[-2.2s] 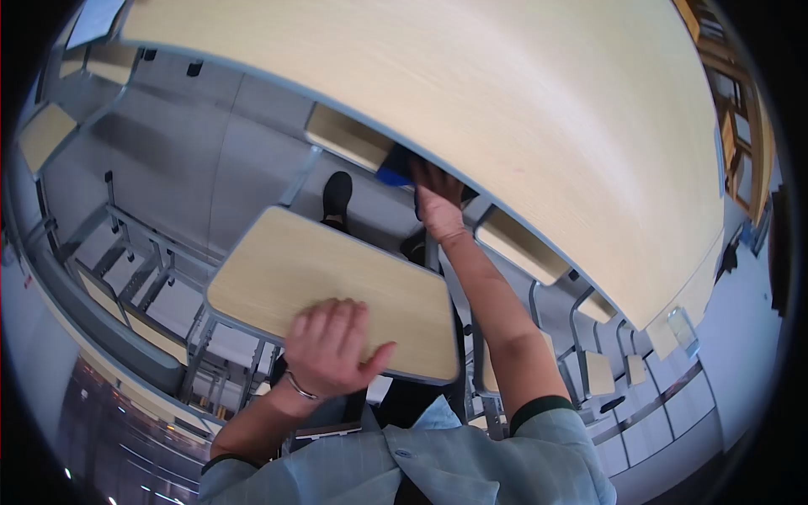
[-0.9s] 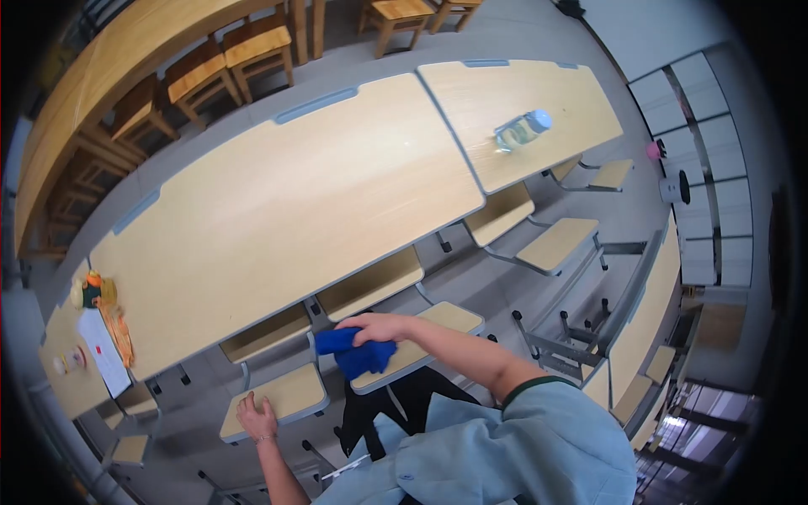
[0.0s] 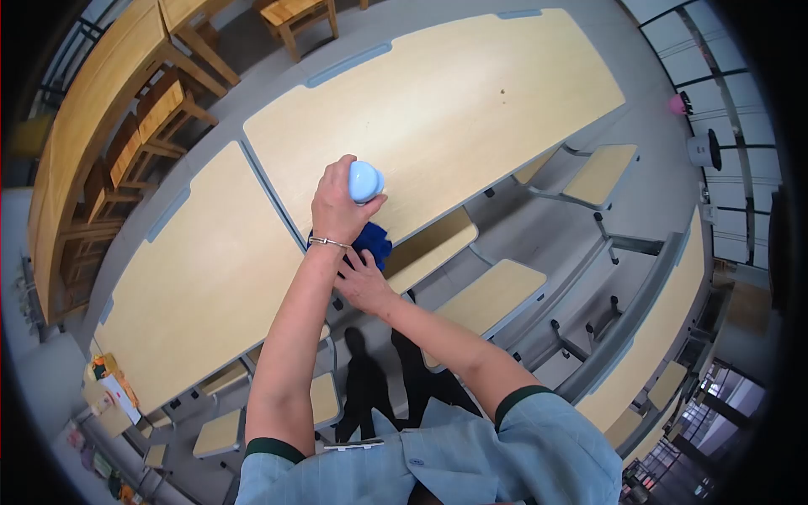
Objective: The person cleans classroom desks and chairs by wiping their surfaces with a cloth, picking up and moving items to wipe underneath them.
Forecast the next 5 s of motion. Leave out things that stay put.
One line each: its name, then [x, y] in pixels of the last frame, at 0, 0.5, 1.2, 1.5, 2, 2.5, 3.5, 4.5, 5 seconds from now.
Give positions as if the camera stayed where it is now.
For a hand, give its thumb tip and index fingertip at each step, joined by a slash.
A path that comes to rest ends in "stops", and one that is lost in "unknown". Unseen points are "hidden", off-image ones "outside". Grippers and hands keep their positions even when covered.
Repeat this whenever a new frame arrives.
blue cleaning cloth: [370, 245] [488, 137] [278, 175] [432, 93] [631, 117] [488, 115] [415, 101] [496, 19] [553, 41]
clear water bottle with blue lid: [364, 184] [231, 239] [218, 279] [278, 222] [326, 174] [337, 143] [339, 151] stops
left hand: [382, 200]/[355, 155] [243, 237]/[201, 230] [222, 277]/[188, 280] [281, 217]/[245, 220] [324, 161]/[285, 169] [341, 129]/[297, 132] [417, 183]/[392, 185] stops
right hand: [345, 285]/[322, 267] [478, 142]/[483, 126] [286, 204]/[267, 189] [431, 120]/[421, 98] [634, 119]/[636, 116] [496, 140]/[481, 121] [428, 131]/[415, 111] [512, 27]/[502, 20] [566, 60]/[558, 49]

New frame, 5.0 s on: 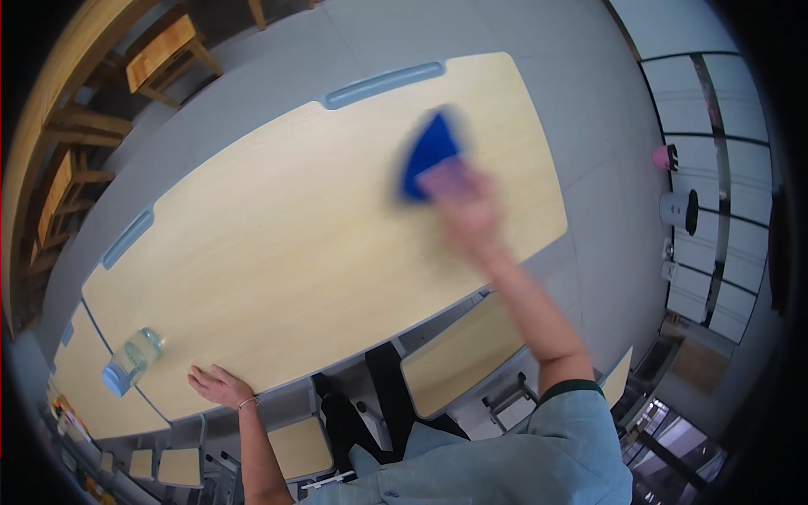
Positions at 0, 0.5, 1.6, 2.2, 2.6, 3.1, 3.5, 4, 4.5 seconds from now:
blue cleaning cloth: [432, 158] [578, 189] [326, 328] [251, 381] [233, 297] [265, 369] [355, 318] hidden hidden
left hand: [211, 366]/[190, 368] [211, 366]/[191, 367] [223, 375]/[199, 371] [264, 465]/[256, 460] [261, 463]/[255, 459] [260, 464]/[251, 460] [256, 465]/[252, 462] [255, 472]/[253, 468] [250, 467]/[255, 468]
right hand: [448, 201]/[433, 183] [577, 177]/[575, 178] [346, 358]/[332, 346] [276, 391]/[258, 397] [238, 296]/[229, 285] [284, 372]/[268, 377] [341, 301]/[329, 293] [402, 297]/[383, 297] [419, 275]/[419, 261]

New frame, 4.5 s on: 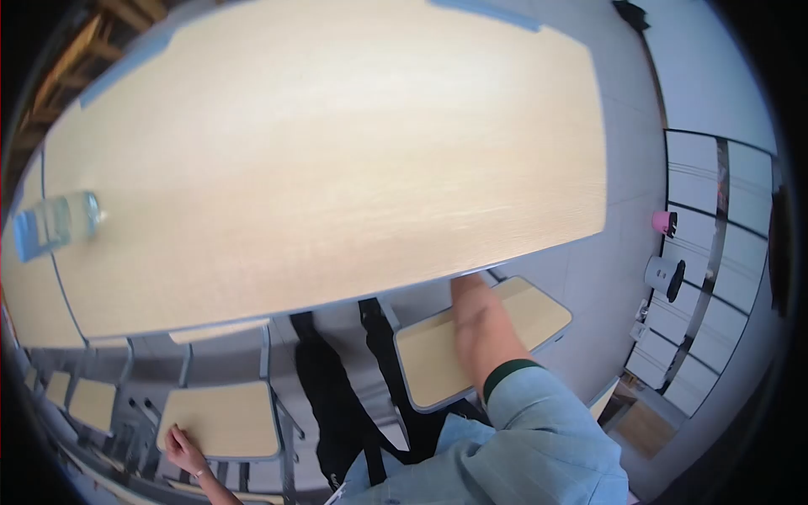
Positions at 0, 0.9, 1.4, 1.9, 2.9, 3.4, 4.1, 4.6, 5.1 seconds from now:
blue cleaning cloth: hidden [576, 371] [638, 337] [636, 403] [520, 484] [552, 464] [546, 472] [571, 440] [483, 487]
left hand: [171, 427]/[177, 429] [305, 382]/[290, 375] [632, 263]/[625, 253] [644, 323]/[643, 319] [606, 393]/[610, 392] [607, 403]/[602, 408] [583, 433]/[574, 439] stops
right hand: [433, 244]/[435, 230] [603, 358]/[586, 346] [646, 334]/[642, 325] [636, 402]/[635, 403] [528, 468]/[522, 479] [558, 454]/[553, 463] [554, 461]/[546, 470] [573, 436]/[565, 445] [478, 487]/[467, 492]

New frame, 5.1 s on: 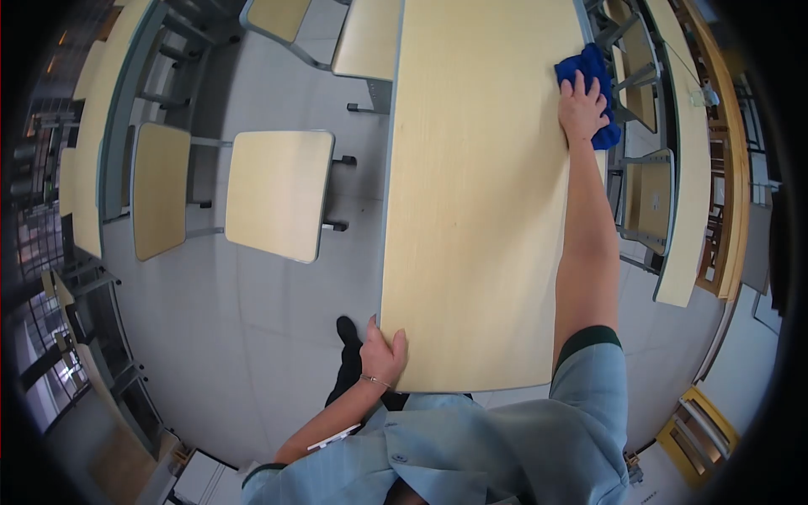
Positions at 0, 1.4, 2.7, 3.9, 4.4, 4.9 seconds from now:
blue cleaning cloth: [590, 91] [424, 156] outside outside [492, 22] outside
light wooden chair with grey frame: [246, 193] [256, 186] [344, 161] stops
left hand: [400, 332]/[372, 313] [189, 213]/[194, 212] outside outside outside outside
right hand: [562, 82]/[576, 71] [399, 165]/[419, 140] outside outside [475, 16]/[497, 17] outside

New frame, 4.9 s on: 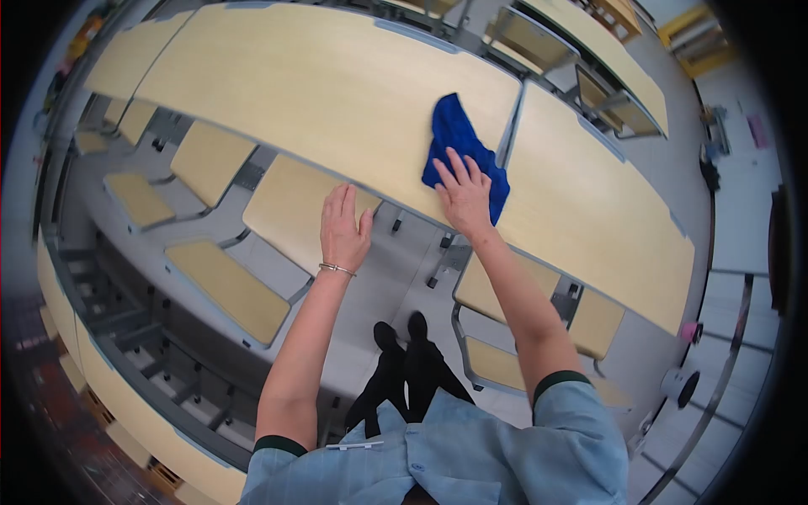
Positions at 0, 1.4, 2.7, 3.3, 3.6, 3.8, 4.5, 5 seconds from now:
blue cleaning cloth: [462, 154] [480, 274] hidden [574, 322] [555, 305] [490, 301] [271, 201] [360, 219]
left hand: [370, 211]/[353, 185] [497, 384]/[491, 360] [500, 367]/[482, 362] [498, 370]/[496, 361] [480, 379]/[479, 353] [281, 346]/[257, 327] [235, 306]/[234, 300] [261, 302]/[258, 295]
right hand: [440, 185]/[440, 160] [471, 284]/[468, 268] [583, 299]/[591, 294] [574, 313]/[584, 311] [563, 298]/[560, 291] [498, 298]/[496, 285] [281, 203]/[264, 200] [364, 223]/[361, 210]

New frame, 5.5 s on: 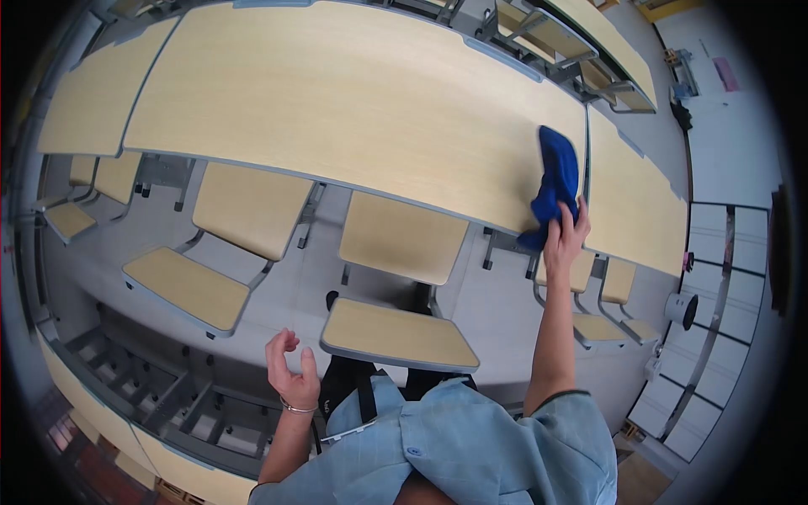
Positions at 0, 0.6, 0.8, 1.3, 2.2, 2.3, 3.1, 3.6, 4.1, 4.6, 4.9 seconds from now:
blue cleaning cloth: [554, 187] [262, 115] [365, 90] [497, 75] [142, 118] [170, 113] [295, 130] [255, 231] [290, 162] [227, 219] [131, 202]
left hand: [303, 350]/[287, 331] [260, 196]/[250, 179] [233, 163]/[219, 149] [248, 140]/[232, 115] [232, 194]/[237, 173] [211, 206]/[217, 190] [215, 150]/[205, 128] [168, 284]/[161, 271] [163, 285]/[159, 281] [181, 277]/[173, 282] [112, 255]/[113, 248]
right hand: [552, 221]/[557, 202] [254, 146]/[247, 124] [380, 118]/[372, 100] [476, 64]/[492, 58] [142, 147]/[136, 131] [178, 141]/[170, 122] [287, 169]/[284, 145] [257, 255]/[240, 241] [281, 164]/[283, 148] [242, 235]/[227, 231] [137, 207]/[130, 189]

